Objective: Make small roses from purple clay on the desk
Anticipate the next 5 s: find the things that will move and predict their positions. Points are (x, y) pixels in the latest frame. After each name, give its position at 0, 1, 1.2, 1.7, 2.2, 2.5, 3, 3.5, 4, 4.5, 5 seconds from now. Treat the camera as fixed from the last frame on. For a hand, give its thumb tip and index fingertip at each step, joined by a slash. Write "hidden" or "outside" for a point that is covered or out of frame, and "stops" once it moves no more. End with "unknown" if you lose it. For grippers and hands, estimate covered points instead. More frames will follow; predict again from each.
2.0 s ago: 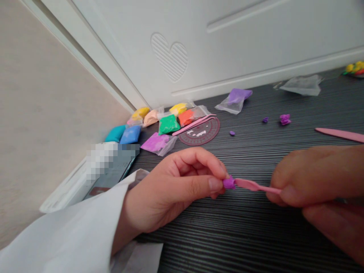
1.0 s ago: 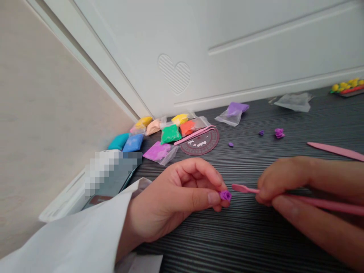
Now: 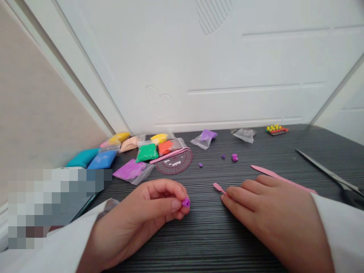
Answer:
pink double-ended sculpting tool: (221, 190) (228, 184) (228, 184) (228, 184) (228, 184) (228, 184) (228, 184) (228, 184) (228, 184) (228, 184) hidden
single small purple clay rose: (186, 203) (188, 206) (189, 210) (195, 225) (193, 223) (194, 223) (196, 222) (193, 215) (192, 207) (185, 199) (185, 196)
cluster of purple clay roses: (234, 158) (234, 158) (234, 158) (234, 158) (234, 158) (234, 158) (234, 158) (234, 158) (227, 159) (183, 178) (179, 192)
left hand: (184, 205)/(185, 200) (188, 211)/(189, 200) (189, 213)/(189, 201) (185, 227)/(198, 214) (184, 227)/(197, 215) (190, 224)/(198, 224) (189, 223)/(196, 226) (191, 213)/(193, 214) (192, 209)/(191, 205) (185, 205)/(183, 197) (186, 203)/(183, 197)
right hand: (235, 210)/(223, 198) (248, 201)/(228, 194) (246, 201)/(228, 195) (245, 201)/(228, 194) (245, 202)/(229, 194) (245, 203)/(230, 195) (247, 146)/(244, 147) (239, 158)/(233, 157) (229, 162)/(230, 158) (191, 189)/(193, 175) (186, 208)/(189, 189)

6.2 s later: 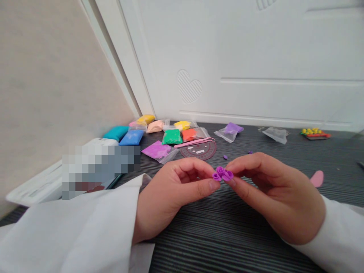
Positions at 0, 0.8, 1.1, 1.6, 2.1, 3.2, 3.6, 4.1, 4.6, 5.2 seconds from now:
cluster of purple clay roses: (224, 174) (220, 177) (218, 180) (220, 181) (221, 181) (218, 175) (217, 174) (217, 177) (217, 179) (216, 180)
left hand: (220, 184)/(218, 180) (221, 184)/(221, 180) (220, 185)/(222, 183) (224, 192)/(223, 187) (218, 183)/(222, 194) (223, 185)/(220, 182) (221, 180)/(220, 179) (220, 184)/(220, 182) stops
right hand: (229, 180)/(225, 175) (232, 183)/(224, 178) (230, 187)/(223, 183) (231, 185)/(224, 180) (233, 184)/(225, 180) (218, 189)/(223, 175) (218, 187)/(224, 176) (220, 185)/(224, 176) (225, 182)/(222, 179) (223, 185)/(220, 179)

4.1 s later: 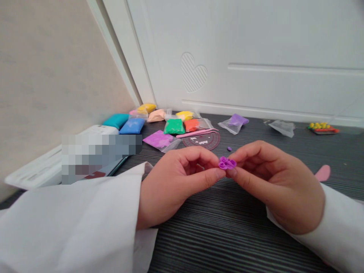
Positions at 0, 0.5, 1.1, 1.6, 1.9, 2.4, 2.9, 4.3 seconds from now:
single small purple clay rose: (223, 165) (222, 168) (221, 170) (222, 171) (222, 171) (221, 171) (219, 174) (220, 169)
cluster of purple clay roses: (229, 163) (227, 166) (226, 167) (226, 167) (226, 167) (224, 167) (220, 171) (222, 170)
left hand: (226, 173)/(226, 172) (223, 173)/(221, 171) (225, 174)/(222, 172) (226, 174)/(223, 174) (226, 177)/(222, 177) (228, 187)/(229, 160) (222, 183)/(230, 161) (224, 173)/(223, 156)
right hand: (225, 175)/(230, 166) (230, 172)/(228, 168) (228, 175)/(225, 168) (229, 175)/(227, 171) (231, 176)/(228, 171) (229, 176)/(226, 170) (228, 177)/(223, 171) (229, 180)/(223, 174)

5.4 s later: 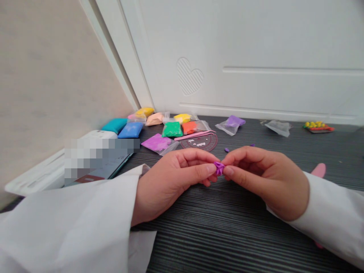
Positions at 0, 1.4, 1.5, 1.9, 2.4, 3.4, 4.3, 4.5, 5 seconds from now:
cluster of purple clay roses: (220, 168) (215, 170) (215, 171) (216, 169) (217, 170) (218, 170) (220, 169) (221, 169) (224, 173)
left hand: (220, 167)/(224, 165) (222, 179)/(224, 164) (222, 180)/(225, 164) (218, 174)/(219, 156) (216, 168)/(218, 166) (214, 168)/(218, 167) (215, 167)/(221, 167) (218, 173)/(220, 168) (217, 172)/(221, 175)

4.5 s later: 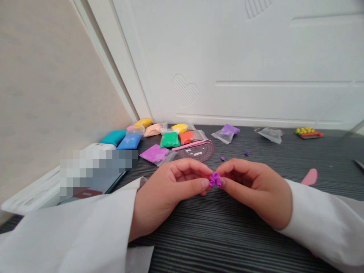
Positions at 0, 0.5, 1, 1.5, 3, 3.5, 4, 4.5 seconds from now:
single small purple clay rose: (213, 181) (216, 185) (218, 189) (219, 190) (213, 181) (213, 180) (214, 181) (216, 185)
cluster of purple clay roses: (217, 179) (220, 183) (221, 187) (221, 188) (214, 180) (214, 179) (216, 181) (218, 184)
left hand: (213, 183)/(215, 178) (213, 183)/(217, 185) (216, 190)/(218, 186) (219, 193)/(221, 188) (215, 186)/(215, 177) (215, 183)/(214, 179) (215, 184)/(215, 183) (216, 187)/(211, 186)

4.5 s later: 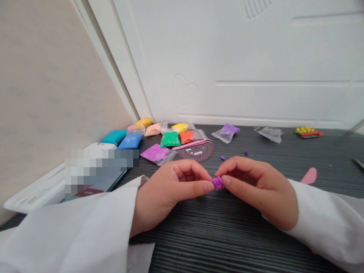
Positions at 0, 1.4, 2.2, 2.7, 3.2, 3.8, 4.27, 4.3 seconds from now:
single small purple clay rose: (216, 184) (216, 182) (216, 182) (213, 173) (214, 176) (213, 181) stops
cluster of purple clay roses: (218, 183) (217, 181) (217, 180) (214, 172) (216, 175) stops
left hand: (216, 186)/(211, 185) (213, 182)/(211, 184) (214, 184)/(215, 178) (211, 175)/(215, 175) (211, 178)/(214, 184) (216, 188)/(218, 188) (216, 186)/(218, 186) (216, 186)/(219, 185)
right hand: (221, 179)/(216, 182) (218, 182)/(215, 182) (215, 180)/(219, 184) (218, 174)/(219, 180) (221, 180)/(216, 176) (221, 179)/(214, 179) (217, 187)/(212, 178) (217, 187)/(212, 178)

